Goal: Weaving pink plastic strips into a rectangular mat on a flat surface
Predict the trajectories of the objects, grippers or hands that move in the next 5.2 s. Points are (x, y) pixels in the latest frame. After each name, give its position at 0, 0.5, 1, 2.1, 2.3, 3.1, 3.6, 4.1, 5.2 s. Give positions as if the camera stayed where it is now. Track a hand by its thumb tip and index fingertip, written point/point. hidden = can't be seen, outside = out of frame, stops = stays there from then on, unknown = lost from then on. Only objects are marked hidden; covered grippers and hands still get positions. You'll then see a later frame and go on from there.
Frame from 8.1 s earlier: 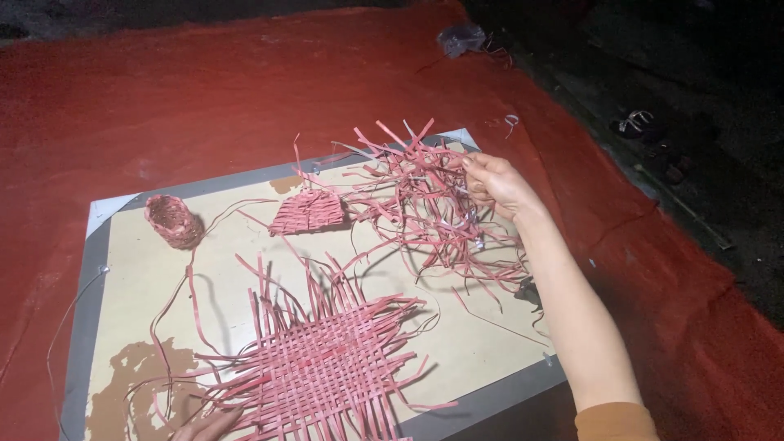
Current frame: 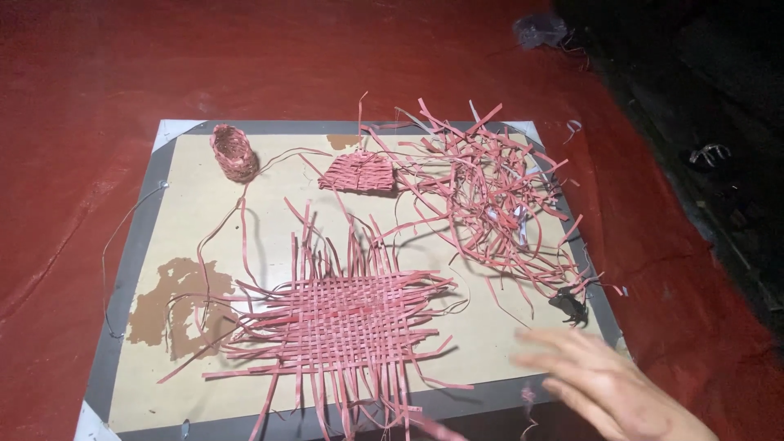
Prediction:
long pink plastic strip: hidden hidden hidden (334, 274) (342, 279) (386, 260) (394, 253) (394, 254) (396, 272)

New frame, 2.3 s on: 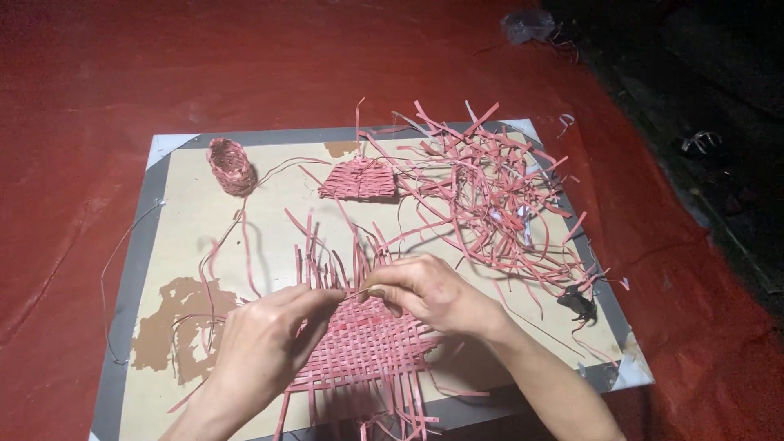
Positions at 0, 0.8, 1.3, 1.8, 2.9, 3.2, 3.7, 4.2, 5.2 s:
large woven pink mat: (355, 338) (355, 338) (370, 332) stops
long pink plastic strip: (353, 293) (393, 268) (398, 259) (398, 260) (403, 280) (402, 281) (396, 277) stops
left hand: (333, 312)/(342, 297) (372, 287)/(371, 290) (382, 272)/(392, 266) (383, 272)/(390, 265) (395, 278)/(388, 272) (390, 281)/(385, 268) (398, 284)/(384, 266) (392, 282)/(387, 268) (379, 283)/(381, 283)
right hand: (370, 293)/(365, 297) (412, 273)/(393, 271) (406, 272)/(404, 263) (405, 274)/(406, 268) (443, 292)/(420, 281) (430, 302)/(409, 270) (411, 290)/(400, 280) (413, 274)/(398, 270) (394, 277)/(392, 271)

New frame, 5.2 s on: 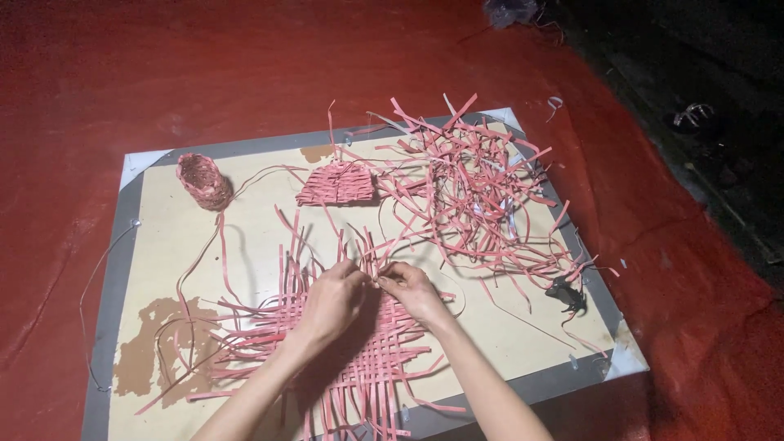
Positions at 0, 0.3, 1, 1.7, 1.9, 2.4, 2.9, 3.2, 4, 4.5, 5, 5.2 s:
left hand: (361, 288)/(363, 289) (365, 275)/(369, 271) (374, 292)/(373, 249) (350, 276)/(349, 270) (359, 279)/(363, 273) (364, 271)/(366, 264) (362, 293)/(373, 282) (356, 285)/(355, 276) (359, 291)/(369, 280) (352, 321)/(361, 262) (351, 273)/(355, 277) (358, 303)/(361, 296)
right hand: (376, 280)/(374, 275) (377, 284)/(376, 279) (373, 283)/(371, 279) (374, 291)/(372, 284) (374, 284)/(371, 279) (373, 285)/(370, 277) (370, 293)/(367, 282) (372, 281)/(368, 280) (367, 299)/(368, 285) (357, 298)/(358, 291) (361, 288)/(361, 285) (356, 289)/(357, 288)

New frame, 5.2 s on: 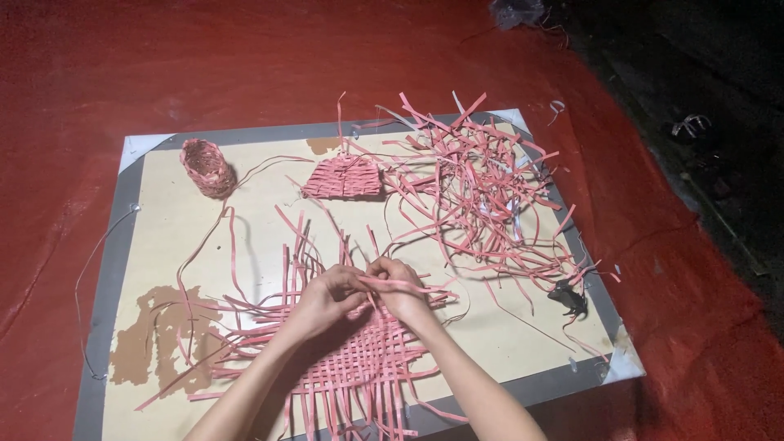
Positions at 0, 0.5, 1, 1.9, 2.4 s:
long pink plastic strip: (371, 282) (362, 282) (359, 286) (354, 285) (350, 289)
left hand: (364, 298)/(367, 290) (355, 278)/(353, 268) (342, 287)/(337, 260) (343, 274)/(329, 254) (347, 276)/(345, 275)

